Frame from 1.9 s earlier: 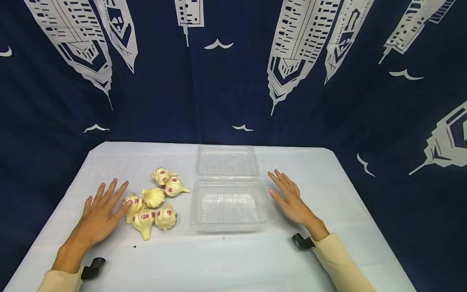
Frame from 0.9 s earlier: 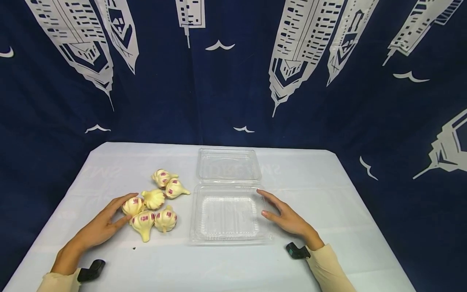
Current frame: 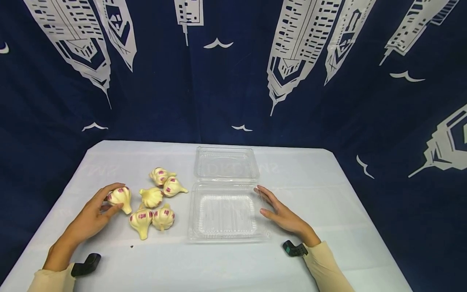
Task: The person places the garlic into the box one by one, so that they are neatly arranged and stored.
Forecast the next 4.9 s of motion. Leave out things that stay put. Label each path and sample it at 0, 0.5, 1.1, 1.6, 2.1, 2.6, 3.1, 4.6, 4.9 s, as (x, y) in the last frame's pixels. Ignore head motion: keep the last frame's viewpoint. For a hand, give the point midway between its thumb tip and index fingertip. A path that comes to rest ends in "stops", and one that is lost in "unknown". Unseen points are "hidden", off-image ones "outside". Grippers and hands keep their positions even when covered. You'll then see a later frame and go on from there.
garlic bulb: (120, 196) (121, 191) (131, 187) (158, 183) (190, 185) (216, 186) (240, 189) (247, 207) (247, 207)
left hand: (129, 194) (131, 189) (146, 186) (170, 182) (203, 183) (228, 181) (249, 185) (250, 190) (242, 189)

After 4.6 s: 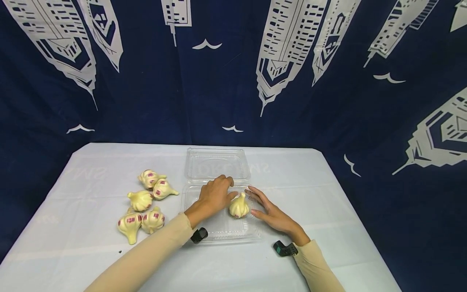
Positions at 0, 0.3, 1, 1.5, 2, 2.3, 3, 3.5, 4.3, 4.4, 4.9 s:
garlic bulb: (141, 200) (141, 200) (141, 200) (141, 200) (141, 200) (138, 201) (136, 200) (136, 199) (147, 189) (150, 189) (170, 186)
left hand: (240, 190) (232, 189) (205, 187) (173, 192) (151, 196) (150, 198) (149, 199) (148, 196) (157, 187) (160, 186) (179, 185)

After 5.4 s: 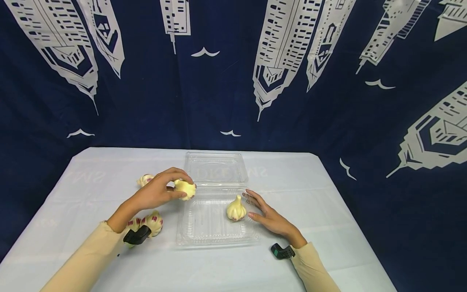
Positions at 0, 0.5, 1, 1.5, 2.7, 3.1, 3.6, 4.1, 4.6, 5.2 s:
garlic bulb: (185, 190) (203, 196) (212, 200) (216, 205) stops
left hand: (194, 190) (212, 195) (221, 198) (226, 201) (223, 192) (212, 187) (185, 183) (173, 189) stops

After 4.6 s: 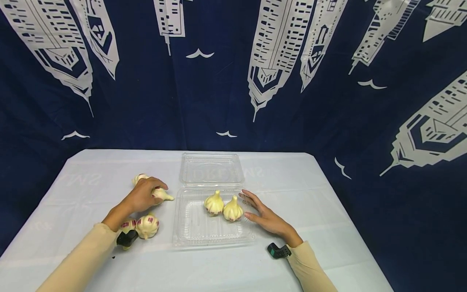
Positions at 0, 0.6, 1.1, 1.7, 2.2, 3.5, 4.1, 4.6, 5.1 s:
garlic bulb: (160, 194) (157, 192) (154, 187) (166, 186) (177, 190) (224, 224) (229, 226) (235, 227) (235, 228)
left hand: (171, 195) (168, 193) (165, 187) (178, 187) (189, 188) (234, 220) (239, 222) (240, 224) (238, 221)

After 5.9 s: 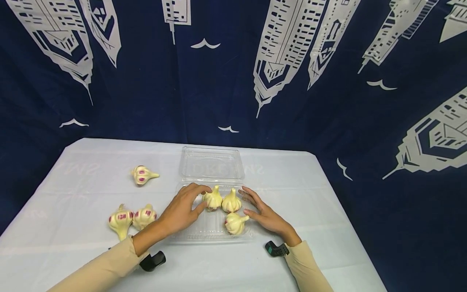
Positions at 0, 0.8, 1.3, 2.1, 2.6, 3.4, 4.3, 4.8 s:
garlic bulb: (142, 174) (142, 174) (142, 174) (141, 177) (142, 174) (167, 187) (184, 202) (190, 205)
left hand: (214, 198) (158, 164) (154, 169) (153, 176) (154, 173) (179, 187) (198, 200) (204, 204)

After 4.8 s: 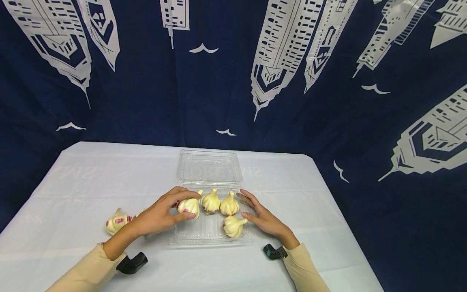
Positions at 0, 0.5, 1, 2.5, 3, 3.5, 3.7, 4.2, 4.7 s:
garlic bulb: (189, 208) (196, 214) (200, 220) (207, 226) (211, 225) stops
left hand: (202, 207) (210, 213) (214, 220) (218, 224) (219, 222) (219, 222) (219, 222) (212, 216) (182, 209)

